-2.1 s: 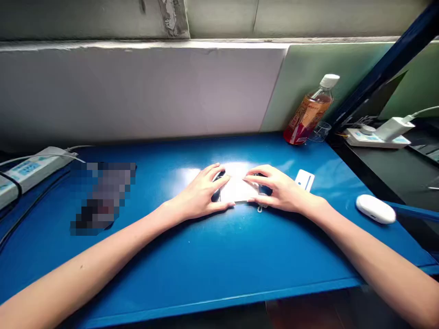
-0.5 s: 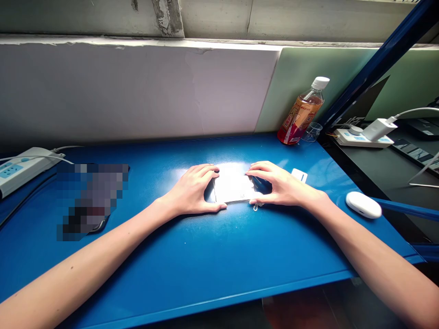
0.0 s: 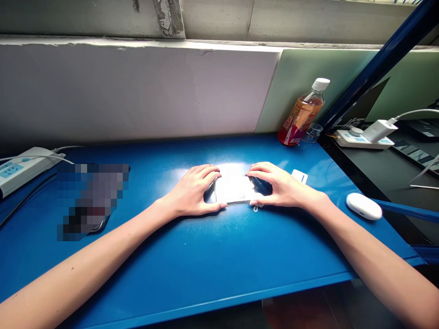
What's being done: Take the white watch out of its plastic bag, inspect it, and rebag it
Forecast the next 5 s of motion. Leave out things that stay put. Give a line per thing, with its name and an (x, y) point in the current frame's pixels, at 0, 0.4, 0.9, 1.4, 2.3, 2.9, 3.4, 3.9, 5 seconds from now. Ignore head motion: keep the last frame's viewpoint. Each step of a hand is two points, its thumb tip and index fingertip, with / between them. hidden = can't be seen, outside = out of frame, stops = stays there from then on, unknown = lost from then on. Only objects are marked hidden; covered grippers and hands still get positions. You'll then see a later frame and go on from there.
right hand: (251, 205)/(244, 177) (252, 206)/(243, 176) (252, 206)/(244, 175) (250, 205)/(245, 175) (246, 197)/(244, 177) (251, 189)/(245, 187) (251, 188)/(246, 188) (254, 188)/(245, 189) (257, 184)/(250, 182)

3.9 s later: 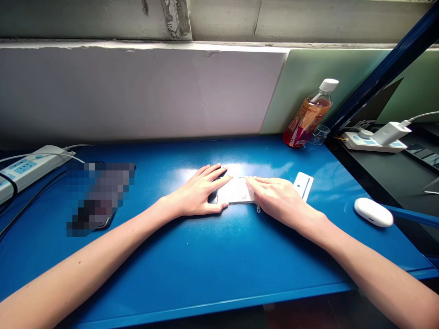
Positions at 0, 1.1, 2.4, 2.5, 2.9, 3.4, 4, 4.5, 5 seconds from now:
white wristwatch: hidden (242, 187) (238, 185) (239, 185) (241, 185) (249, 184) (250, 185) (256, 185) (257, 179)
right hand: (258, 189)/(249, 190) (261, 186)/(254, 184) (248, 196)/(240, 184) (248, 195)/(240, 185) (248, 192)/(243, 186) (259, 188)/(253, 183) (251, 196)/(244, 180) (258, 194)/(256, 184) (259, 187)/(254, 178)

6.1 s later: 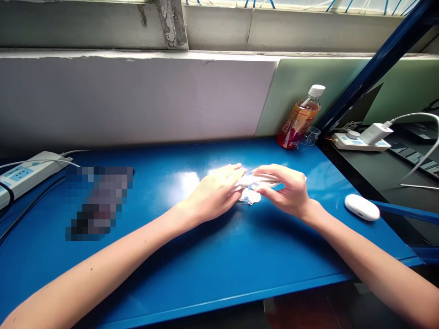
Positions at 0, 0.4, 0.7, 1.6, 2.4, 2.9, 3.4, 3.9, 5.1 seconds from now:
white wristwatch: (251, 180) (240, 165) (228, 170) (232, 175) (233, 176) (233, 174) stops
left hand: (241, 190)/(247, 178) (252, 177)/(264, 193) (242, 173)/(257, 190) (243, 178)/(256, 197) (242, 181)/(257, 190) stops
right hand: (254, 189)/(252, 174) (237, 145)/(233, 161) (225, 142)/(207, 150) (231, 142)/(207, 159) (232, 143)/(208, 157) (235, 140)/(210, 154) (236, 137)/(211, 155) (237, 137)/(210, 156) (235, 141)/(210, 154)

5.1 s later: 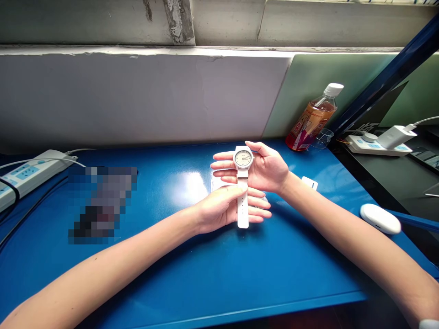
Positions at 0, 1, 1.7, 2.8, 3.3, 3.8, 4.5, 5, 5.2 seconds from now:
white wristwatch: (243, 178) (241, 174) (246, 180) (245, 180) (245, 180) (245, 180) (245, 182) (244, 176) (253, 180)
left hand: (251, 186)/(268, 199) (252, 180)/(256, 191) (258, 193)/(272, 201) (254, 192)/(269, 202) (253, 191)/(269, 203) (253, 192)/(271, 202) (254, 195)/(270, 205) (250, 184)/(264, 198) (250, 184)/(273, 198)
right hand: (243, 143)/(217, 157) (235, 148)/(218, 151) (234, 160)/(216, 148) (241, 145)/(216, 161) (248, 133)/(215, 159) (249, 133)/(215, 159) (241, 143)/(215, 159) (242, 144)/(229, 158) (262, 155)/(247, 159)

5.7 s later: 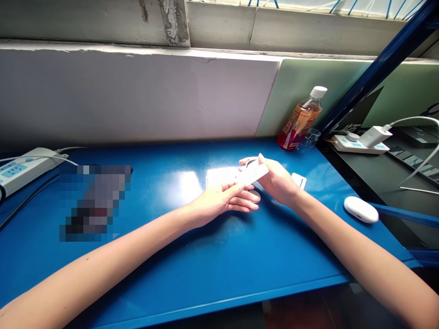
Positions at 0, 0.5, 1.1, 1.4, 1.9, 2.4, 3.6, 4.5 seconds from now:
white wristwatch: (250, 175) (253, 177) (242, 177) (250, 176) (250, 182) (246, 187) (241, 187) (241, 186)
clear plastic bag with white insert: (221, 178) (221, 178) (221, 178) (234, 189) stops
left hand: (253, 183)/(256, 191) (253, 187)/(256, 200) (246, 182)/(245, 196) (243, 201)/(240, 177) (240, 201)/(239, 178) (241, 202)/(240, 179) stops
right hand: (257, 152)/(243, 163) (271, 147)/(245, 153) (252, 172)/(244, 171) (261, 166)/(257, 171) (256, 171)/(252, 179) (254, 190)/(248, 182) (249, 190)/(244, 192) (249, 187)/(247, 190)

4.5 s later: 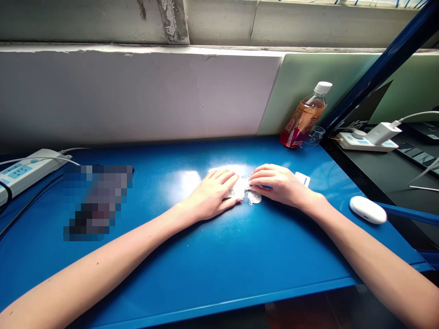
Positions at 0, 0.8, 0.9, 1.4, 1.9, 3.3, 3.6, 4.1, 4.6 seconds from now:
right hand: (251, 187)/(249, 190) (251, 192)/(242, 194) (254, 188)/(245, 189) (258, 184)/(245, 168) (247, 201)/(240, 190) (249, 197)/(236, 186) (247, 198)/(238, 185) (244, 200)/(236, 186) (242, 194)/(234, 184)

